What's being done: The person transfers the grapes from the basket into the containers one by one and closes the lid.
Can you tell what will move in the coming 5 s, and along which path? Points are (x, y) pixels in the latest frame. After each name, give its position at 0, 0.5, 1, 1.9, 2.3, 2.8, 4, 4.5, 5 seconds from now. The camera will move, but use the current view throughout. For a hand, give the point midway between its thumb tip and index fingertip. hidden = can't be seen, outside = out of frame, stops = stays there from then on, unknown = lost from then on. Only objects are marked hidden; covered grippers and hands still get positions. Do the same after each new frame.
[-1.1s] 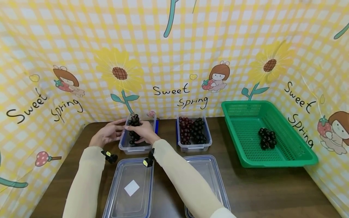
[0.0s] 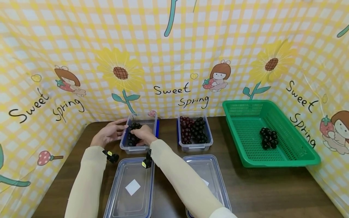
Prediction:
bunch of black grapes: (269, 138) (269, 138) (269, 138) (269, 138) (269, 138) (269, 138) (270, 140) (268, 138) (260, 127)
right hand: (130, 130) (130, 135) (146, 117) (213, 108) (246, 114) (260, 129) (258, 130) (255, 131) (248, 122)

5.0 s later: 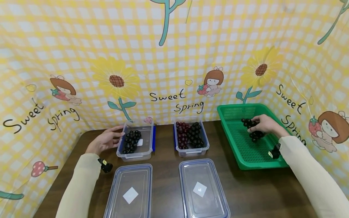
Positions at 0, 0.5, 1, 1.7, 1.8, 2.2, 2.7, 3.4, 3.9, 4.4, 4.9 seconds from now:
bunch of black grapes: (253, 129) (245, 117) (222, 111) (185, 113) (179, 114) (158, 123) (144, 130) (138, 136) (140, 140) stops
right hand: (242, 124) (235, 111) (212, 106) (176, 108) (170, 110) (150, 117) (137, 125) (129, 135) (129, 143) (132, 140) (132, 139)

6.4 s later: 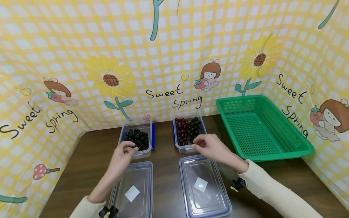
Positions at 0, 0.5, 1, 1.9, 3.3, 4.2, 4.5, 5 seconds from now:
clear plastic lid with blue rim: (203, 185) (203, 185) (203, 185) (202, 185) (194, 142) (190, 121) (191, 121) (189, 117)
left hand: (131, 146) (162, 168) (175, 185) (178, 185) (168, 140) (167, 120) (167, 119) (166, 116)
right hand: (186, 145) (203, 164) (210, 172) (212, 175) (206, 133) (200, 115) (199, 115) (198, 111)

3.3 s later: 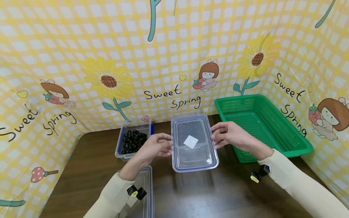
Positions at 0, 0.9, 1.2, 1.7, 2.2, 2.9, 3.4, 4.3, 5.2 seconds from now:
clear plastic lid with blue rim: (193, 142) (189, 121) (189, 121) (188, 117) (185, 108) (190, 113) (188, 119) (188, 126) (189, 128)
left hand: (167, 141) (165, 120) (166, 119) (165, 116) (162, 113) (164, 118) (164, 118) (168, 123) (170, 127)
right hand: (205, 133) (198, 115) (198, 115) (197, 111) (196, 102) (196, 108) (193, 118) (192, 125) (195, 128)

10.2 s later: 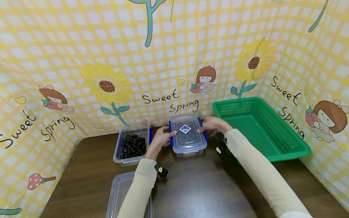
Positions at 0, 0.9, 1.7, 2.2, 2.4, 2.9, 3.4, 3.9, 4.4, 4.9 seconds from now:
clear plastic lid with blue rim: (130, 202) (130, 202) (130, 202) (130, 202) (130, 202) (129, 203) (130, 203) (131, 203) (129, 190) (129, 166)
left hand: (166, 129) (167, 129) (150, 143) (108, 181) (104, 188) (105, 194) (106, 198) (107, 197) (105, 181) (107, 159)
right hand: (193, 131) (192, 131) (181, 144) (157, 183) (150, 192) (144, 199) (145, 197) (146, 196) (147, 185) (145, 160)

